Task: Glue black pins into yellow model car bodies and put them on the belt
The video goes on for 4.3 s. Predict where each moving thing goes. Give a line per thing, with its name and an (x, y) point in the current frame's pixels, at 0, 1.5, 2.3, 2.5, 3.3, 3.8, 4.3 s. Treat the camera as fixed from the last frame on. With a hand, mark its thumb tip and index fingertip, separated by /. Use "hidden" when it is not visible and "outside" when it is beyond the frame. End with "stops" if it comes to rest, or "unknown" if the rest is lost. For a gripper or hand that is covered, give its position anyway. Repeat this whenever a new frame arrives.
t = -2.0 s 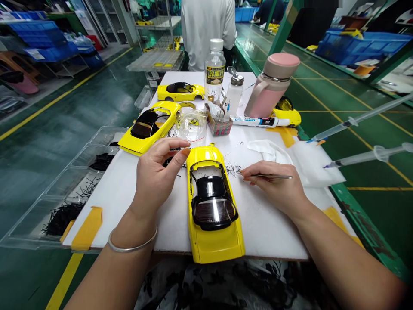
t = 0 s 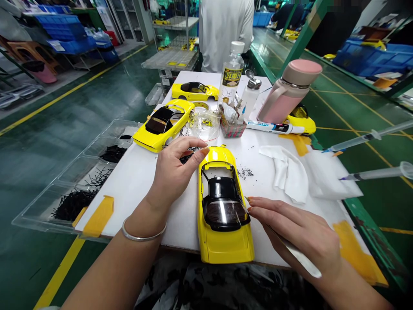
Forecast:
metal tweezers: (287, 245) (255, 222) (251, 223) (249, 223) (252, 225) (255, 229) (256, 228)
right hand: (267, 220)/(246, 213) (265, 219)/(245, 198) stops

